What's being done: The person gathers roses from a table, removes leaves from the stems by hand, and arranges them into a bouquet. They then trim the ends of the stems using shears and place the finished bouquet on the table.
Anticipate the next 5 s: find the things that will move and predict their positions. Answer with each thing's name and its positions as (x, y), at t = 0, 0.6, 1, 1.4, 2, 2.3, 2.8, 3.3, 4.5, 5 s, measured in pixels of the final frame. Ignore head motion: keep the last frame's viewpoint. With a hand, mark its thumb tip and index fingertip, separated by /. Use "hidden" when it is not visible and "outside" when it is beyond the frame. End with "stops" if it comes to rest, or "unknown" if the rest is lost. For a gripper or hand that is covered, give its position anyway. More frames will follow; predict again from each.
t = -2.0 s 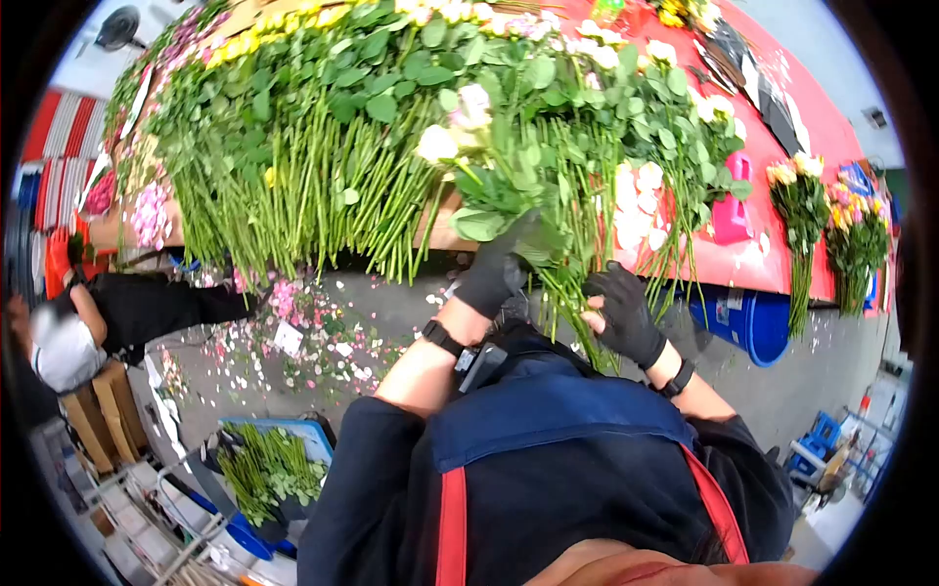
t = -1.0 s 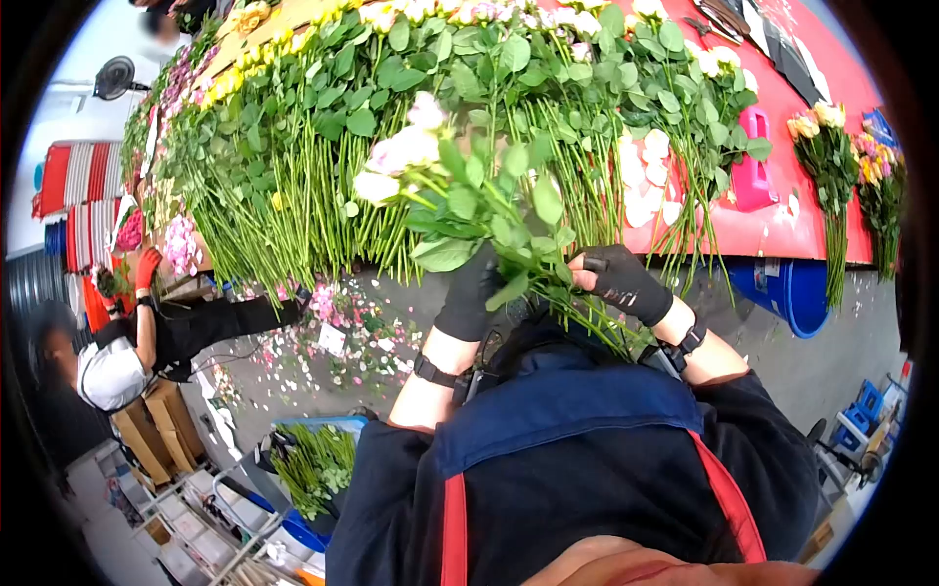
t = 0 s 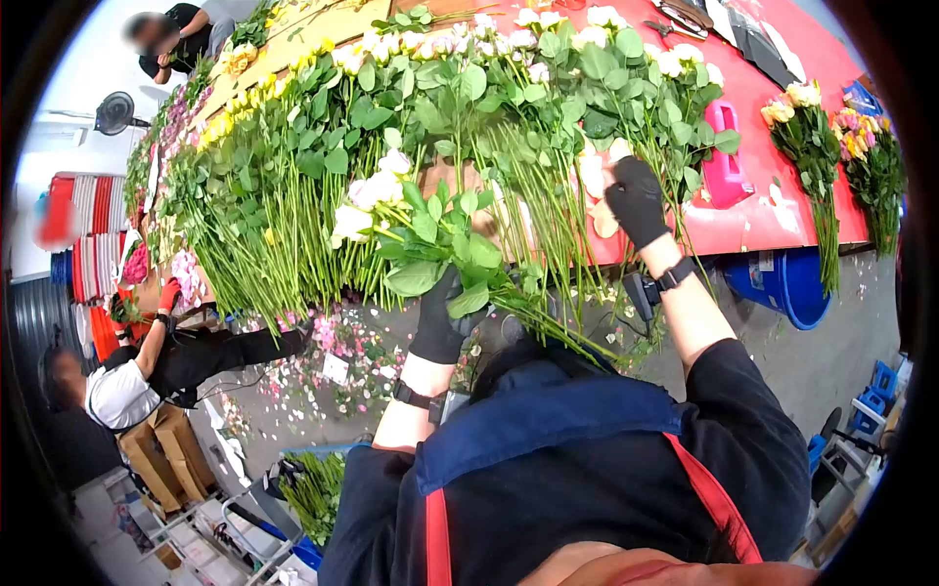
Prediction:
bouquet of pink, white and yellow roses: (452, 252) (428, 263) (365, 251) (259, 301) (234, 305) (241, 284) (234, 285) (243, 310) (197, 301) (187, 328)
left hand: (454, 266)/(470, 249) (435, 272)/(455, 257) (414, 304)/(406, 264) (267, 307)/(276, 296) (237, 306)/(251, 301) (242, 293)/(260, 285) (226, 304)/(243, 292) (241, 312)/(254, 299) (192, 318)/(204, 310) (181, 344)/(189, 328)
right hand: (598, 180)/(608, 173) (570, 177)/(573, 178) (471, 266)/(472, 256) (359, 222)/(381, 230) (374, 190)/(383, 202) (288, 300)/(302, 303) (296, 328)/(286, 316) (276, 181)/(301, 180) (229, 334)/(234, 326) (210, 351)/(214, 340)

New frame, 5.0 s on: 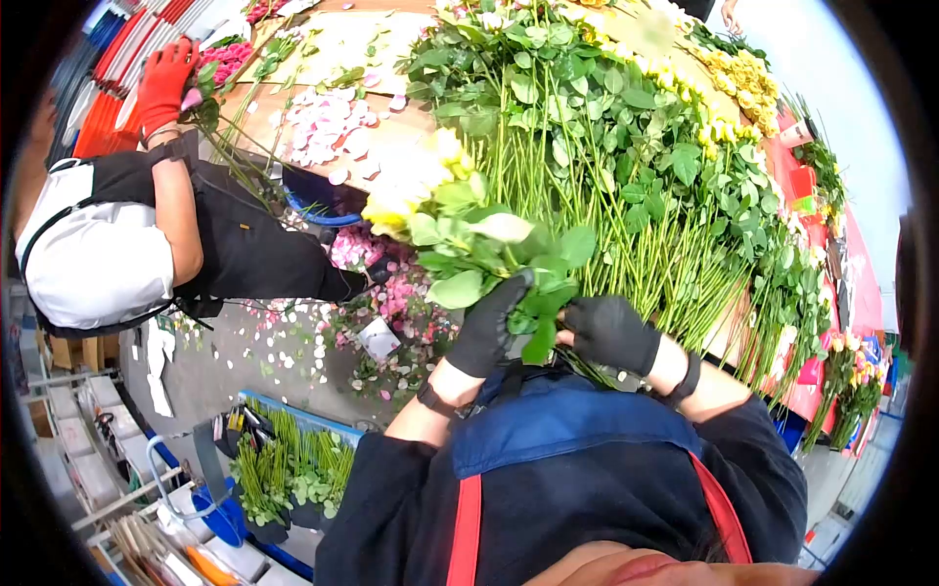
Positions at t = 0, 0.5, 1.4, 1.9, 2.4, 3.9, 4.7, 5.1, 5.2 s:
bouquet of pink, white and yellow roses: (499, 256) (436, 248) (597, 283) (751, 319) (774, 360) (811, 392) (817, 424) (826, 426) (823, 428)
left hand: (528, 295)/(541, 271) (463, 264)/(482, 247) (623, 306)/(636, 298) (773, 347)/(777, 344) (788, 401)/(797, 397) (823, 408)/(822, 397) (827, 426)/(817, 424) (832, 434)/(821, 438) (829, 435)/(820, 437)
right hand: (566, 337)/(573, 320) (561, 120)/(569, 125) (659, 381)/(667, 364) (756, 409)/(762, 393) (778, 436)/(778, 422) (819, 404)/(820, 397) (830, 418)/(833, 403) (822, 424)/(826, 409) (821, 423)/(823, 410)

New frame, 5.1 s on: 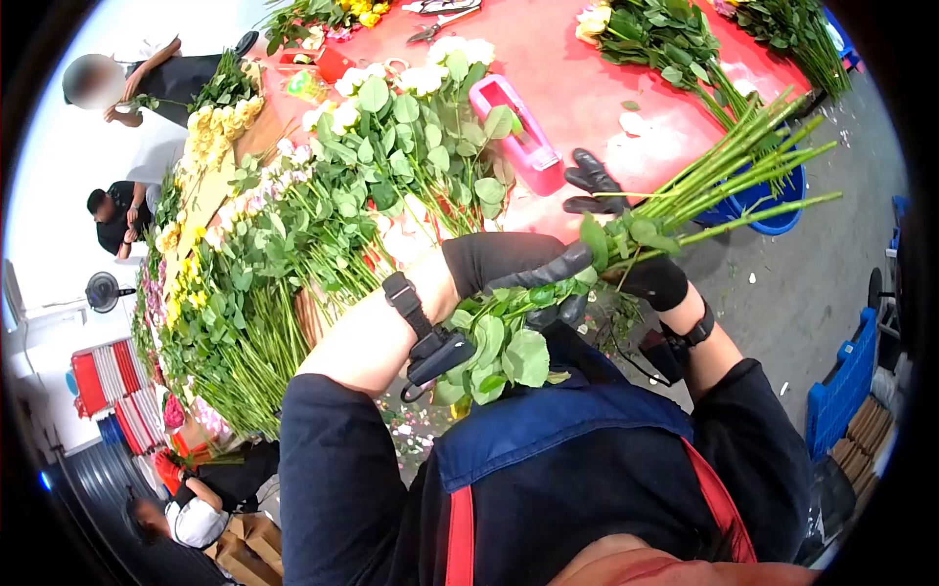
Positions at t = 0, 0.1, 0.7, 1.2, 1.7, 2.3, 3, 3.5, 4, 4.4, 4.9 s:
bouquet of pink, white and yellow roses: (565, 271) (571, 276) (539, 135) (632, 66) (610, 81) stops
bouquet of white, peach and yellow roses: hidden hidden hidden hidden (411, 172) (328, 202) (334, 325) (324, 336) (320, 340) (316, 393) (298, 398)
left hand: (583, 284)/(569, 315) (586, 290)/(576, 308) (621, 155)/(630, 136) (563, 208)/(566, 177) (428, 208)/(411, 210) (378, 242)/(381, 231) (359, 336)/(369, 315) (355, 354)/(366, 336) (351, 369)/(357, 354) (328, 404)/(335, 390) (305, 402)/(311, 399)
right hand: (591, 248)/(579, 202) (595, 241)/(577, 209) (688, 210)/(700, 172) (698, 126)/(710, 115) (448, 234)/(460, 223) (409, 266)/(421, 264) (420, 247)/(438, 237) (468, 193)/(479, 189) (445, 391)/(452, 385) (372, 371)/(389, 358) (335, 292)/(347, 292)

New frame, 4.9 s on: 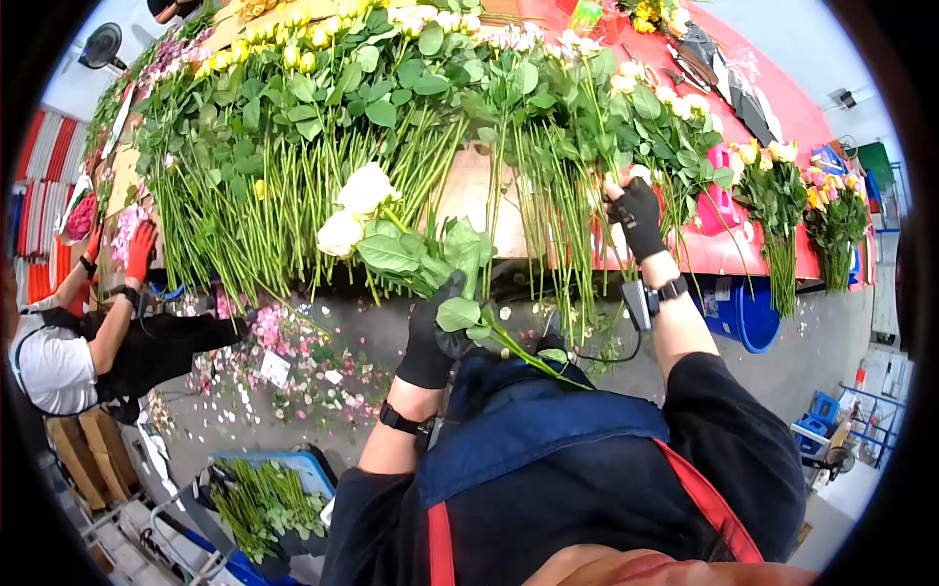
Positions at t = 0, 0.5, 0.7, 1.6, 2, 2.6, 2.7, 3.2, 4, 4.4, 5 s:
bouquet of white, peach and yellow roses: (433, 267) (455, 228) (479, 223) (507, 206) (525, 213) (376, 247) (329, 237) (220, 263) (212, 237) (189, 259) (195, 273)
left hand: (446, 277)/(461, 277) (476, 246)/(492, 240) (493, 236)/(508, 232) (527, 251)/(533, 237) (559, 266)/(554, 232) (396, 237)/(417, 238) (340, 227)/(361, 228) (224, 271)/(239, 255) (220, 262)/(235, 248) (195, 268)/(213, 258) (198, 279)/(210, 266)
right hand: (608, 184)/(614, 193) (605, 269)/(609, 263) (576, 272)/(581, 270) (602, 292)/(596, 284) (585, 309)/(586, 298) (523, 295)/(526, 295) (494, 240)/(508, 249) (429, 133)/(447, 142) (249, 291)/(259, 286) (217, 291)/(236, 286) (318, 148)/(335, 153)

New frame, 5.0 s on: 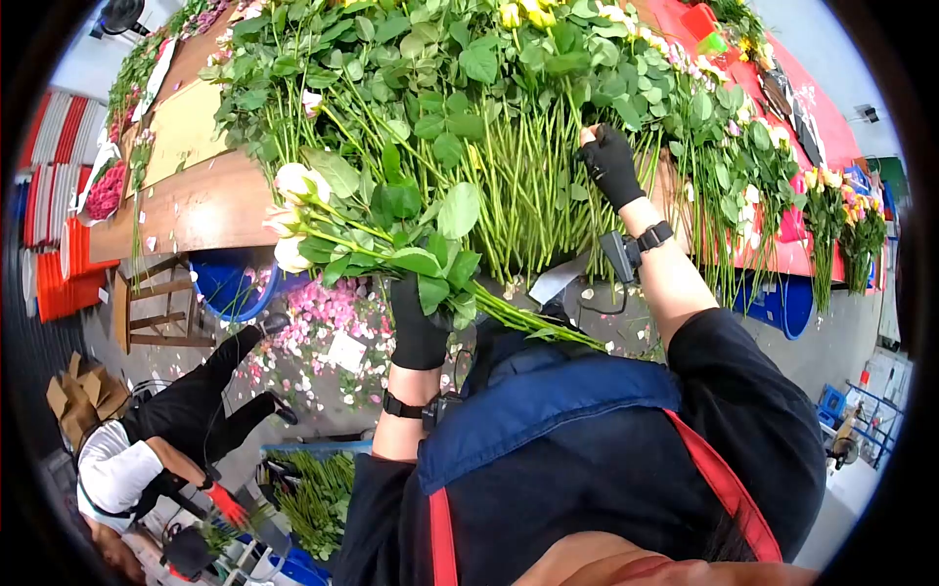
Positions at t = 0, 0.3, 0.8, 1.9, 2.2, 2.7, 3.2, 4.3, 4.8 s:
bouquet of white, peach and yellow roses: (403, 256) (421, 243) (400, 240) (349, 296) (319, 313) (313, 353) (320, 321) (706, 250) (778, 284)
left hand: (412, 266)/(428, 248) (429, 246)/(453, 237) (450, 273)/(460, 253) (370, 318)/(381, 291) (343, 335)/(354, 317) (326, 356)/(330, 334) (328, 324)/(337, 302) (721, 284)/(727, 272) (797, 313)/(800, 298)
right hand: (580, 131)/(586, 139) (583, 168)/(586, 166) (503, 279)/(504, 272) (461, 331)/(452, 320) (439, 350)/(424, 338) (288, 135)/(310, 121) (431, 188)/(423, 165) (741, 319)/(746, 314) (778, 340)/(791, 310)

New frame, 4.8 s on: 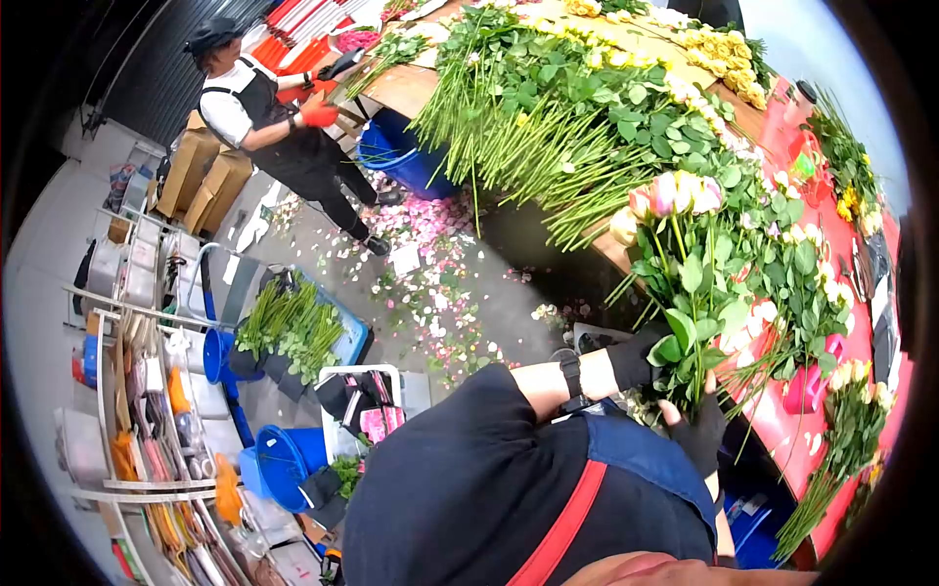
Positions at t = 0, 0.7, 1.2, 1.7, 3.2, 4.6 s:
bouquet of white, peach and yellow roses: (682, 286) (744, 353) (789, 382) (813, 444) (811, 426) (858, 427)
left hand: (694, 333)/(716, 334) (751, 420)/(766, 417) (803, 425)/(803, 416) (815, 472)/(817, 447) (807, 467)/(817, 448) (771, 363)/(774, 363)
right hand: (673, 403)/(708, 371) (742, 458)/(751, 439) (817, 407)/(818, 407) (820, 445)/(829, 431) (812, 499)/(818, 484) (782, 360)/(782, 372)

